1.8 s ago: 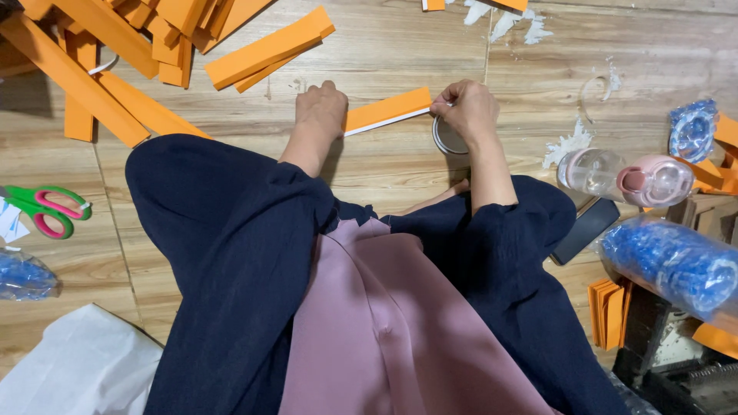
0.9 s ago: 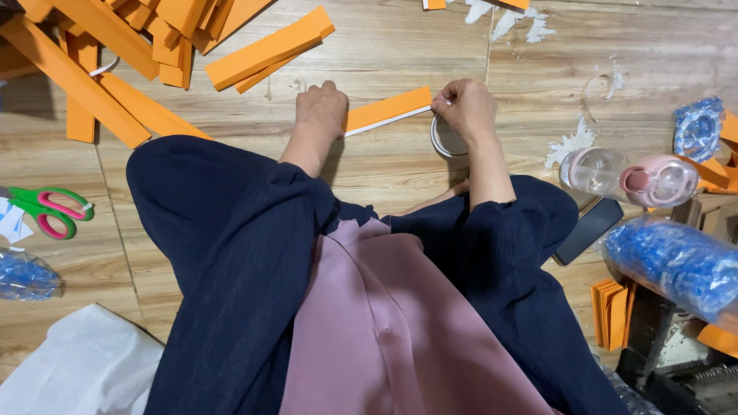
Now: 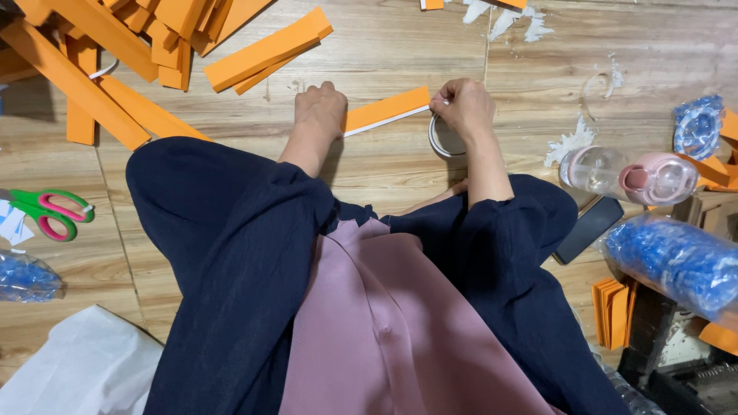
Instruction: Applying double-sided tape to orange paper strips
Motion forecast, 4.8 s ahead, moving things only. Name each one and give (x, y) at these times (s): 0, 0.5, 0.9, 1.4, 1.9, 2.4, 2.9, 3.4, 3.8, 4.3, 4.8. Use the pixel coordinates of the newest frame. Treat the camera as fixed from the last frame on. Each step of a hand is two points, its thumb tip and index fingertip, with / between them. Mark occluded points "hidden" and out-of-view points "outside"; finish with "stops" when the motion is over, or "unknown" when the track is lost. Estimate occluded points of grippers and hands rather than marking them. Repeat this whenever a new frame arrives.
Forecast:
white double-sided tape roll: (449, 137) (448, 137) (448, 136) (433, 146) (453, 137) (446, 140) (445, 134) (431, 128) (437, 171) (438, 171) (459, 148)
folded orange paper strip: (385, 111) (385, 111) (386, 110) (363, 113) (351, 116) outside outside hidden hidden hidden hidden
folded orange paper strip: (268, 48) (268, 48) (268, 48) (268, 48) (268, 48) (268, 48) (267, 27) (361, 116) (362, 114) (360, 117) (371, 108)
left hand: (333, 134)/(332, 105) (333, 134)/(331, 104) (331, 124)/(333, 106) (419, 165)/(415, 112) (390, 148)/(394, 109) outside (270, 53)/(261, 50) (374, 127)/(368, 121) (367, 117)/(366, 114) (379, 174)/(340, 129) (401, 195)/(395, 145)
right hand: (435, 105)/(438, 103) (437, 103)/(439, 102) (436, 102)/(439, 104) (422, 113)/(424, 115) (455, 87)/(471, 74) (441, 100)/(463, 70) (420, 123)/(438, 110) (422, 126)/(423, 99) (391, 165)/(385, 119) (395, 165)/(402, 111) (427, 118)/(463, 94)

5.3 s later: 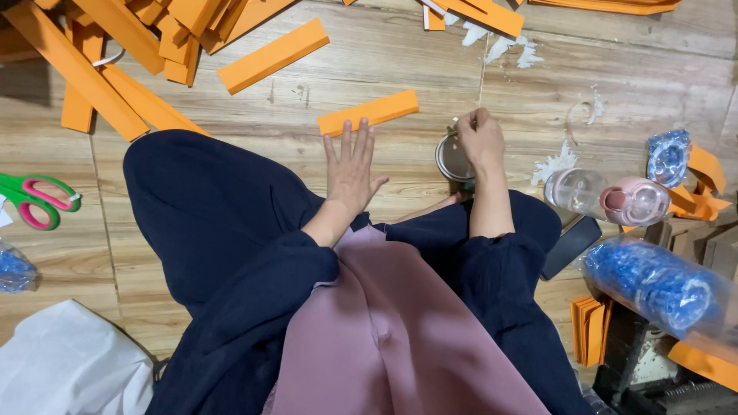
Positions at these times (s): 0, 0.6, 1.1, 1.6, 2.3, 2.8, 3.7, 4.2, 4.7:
white double-sided tape roll: (457, 157) (436, 171) (442, 168) stops
left hand: (387, 178)/(372, 130) (365, 128)/(368, 124) (381, 138)/(376, 130) (381, 135)/(372, 132) (375, 133)/(365, 120) (374, 133)/(364, 120) (320, 131)/(304, 114) (351, 126)/(357, 113) (378, 150)/(367, 120)
right hand: (460, 120)/(464, 124) (433, 146)/(450, 112) (394, 140)/(400, 133) (393, 133)/(399, 133) (400, 132)/(406, 127) (429, 127)/(428, 123) (396, 162)/(391, 138) (408, 146)/(406, 120) (396, 145)/(395, 115)

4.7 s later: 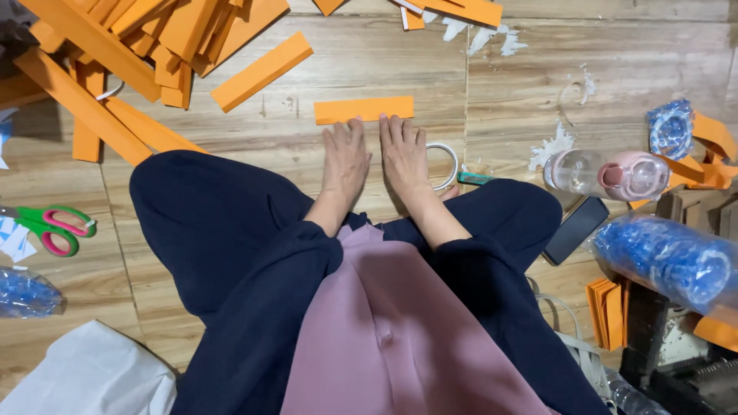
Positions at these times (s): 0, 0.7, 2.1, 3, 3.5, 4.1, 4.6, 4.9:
white double-sided tape roll: (435, 166) (435, 166) (392, 162) (353, 158) stops
left hand: (371, 154)/(356, 126) (339, 153)/(312, 132) (320, 128)/(323, 123) (324, 125)/(326, 123) stops
right hand: (388, 147)/(383, 119) (401, 142)/(402, 118) (383, 141)/(382, 142) (339, 143)/(340, 139) (337, 131)/(338, 129) (338, 130)/(341, 129) stops

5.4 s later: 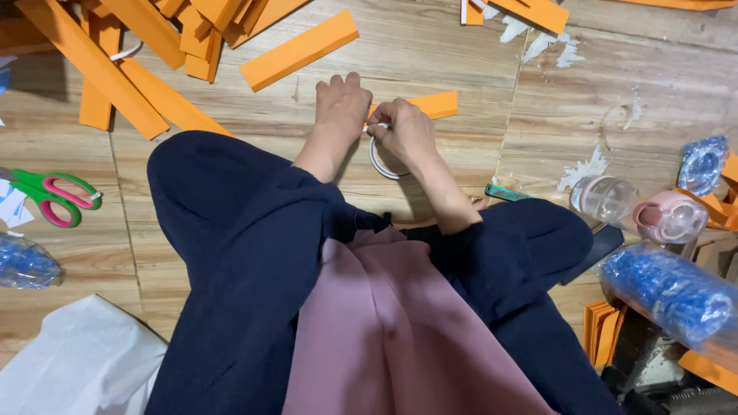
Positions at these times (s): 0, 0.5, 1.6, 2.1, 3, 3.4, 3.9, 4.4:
white double-sided tape roll: (391, 154) (463, 139) (473, 143) (472, 143) (468, 144) (506, 123) (441, 161) (389, 186)
folded orange paper strip: (408, 110) (410, 112) (408, 110) (408, 111) (400, 111) (399, 112) (383, 139) (376, 160)
folded orange paper strip: (299, 50) (299, 50) (299, 50) (299, 50) (299, 50) (299, 50) (299, 50) (310, 62)
left hand: (356, 107)/(360, 103) (350, 113)/(358, 102) (352, 110)/(356, 98) (351, 115)/(355, 100) (446, 167)/(451, 117) (446, 170)/(449, 117) (336, 89)/(332, 54) (312, 80)/(305, 77)
right hand: (372, 129)/(373, 125) (434, 118)/(442, 115) (455, 111)/(462, 112) (459, 110)/(463, 111) (452, 113)/(458, 114) (465, 111)/(473, 99) (421, 136)/(424, 131) (372, 181)/(381, 179)

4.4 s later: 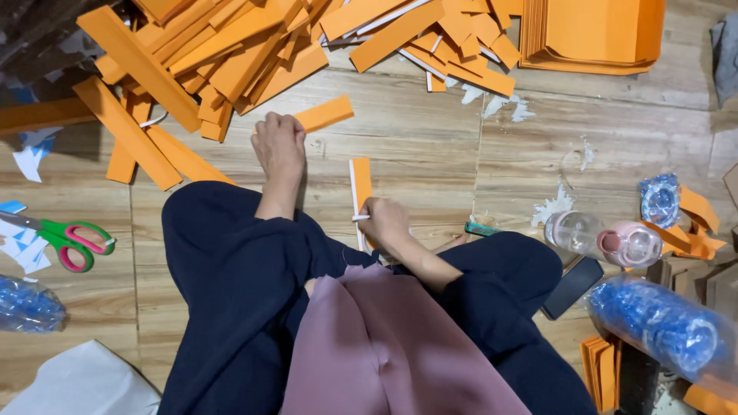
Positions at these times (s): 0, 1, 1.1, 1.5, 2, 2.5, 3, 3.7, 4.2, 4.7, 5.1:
white double-sided tape roll: (375, 225) (449, 175) (450, 185) stops
folded orange paper strip: (303, 122) (328, 144) (335, 148) (342, 164) stops
left hand: (305, 136)/(299, 134) (339, 162)/(331, 149) (348, 164)/(340, 154) (358, 176)/(351, 169) (362, 173)/(350, 167) (362, 173)/(350, 168) (362, 173)/(357, 169) (357, 172)/(352, 163) stops
right hand: (359, 220)/(367, 218) (427, 135)/(449, 132) (431, 156)/(453, 151) (370, 178)/(371, 170) (370, 173)/(378, 172) (377, 168)/(383, 167) (369, 174)/(377, 167) (375, 173)/(379, 170) (383, 167)/(388, 165) (382, 174)/(393, 172) (386, 171)/(394, 167)

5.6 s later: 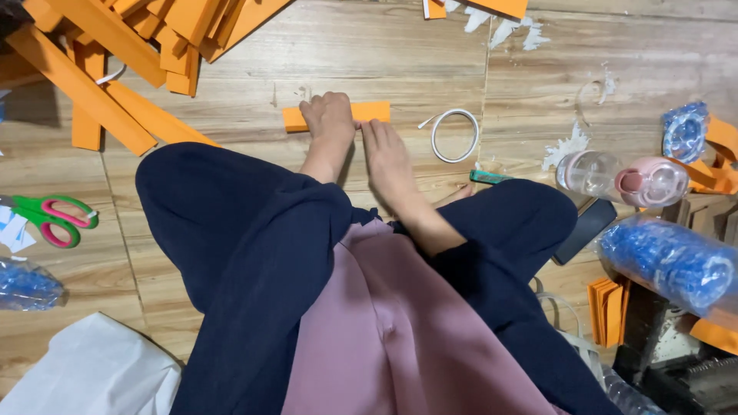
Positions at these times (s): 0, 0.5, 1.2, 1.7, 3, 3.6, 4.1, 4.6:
white double-sided tape roll: (454, 135) (454, 135) (438, 147) (387, 170) (353, 161) (352, 161) (351, 156) (415, 129)
folded orange paper strip: (337, 115) (335, 115) (373, 107) stops
left hand: (354, 124)/(340, 109) (283, 131)/(265, 119) (334, 131)/(331, 127) (335, 130)/(332, 128) (325, 129)/(330, 130) (316, 132)/(330, 130) (323, 116)/(329, 121) (319, 117)/(324, 116)
right hand: (375, 152)/(363, 126) (373, 151)/(363, 124) (437, 120)/(434, 118) (377, 140)/(373, 142) (336, 134)/(339, 133) (336, 132)/(342, 134) (336, 137)/(342, 139) (389, 114)/(396, 112)

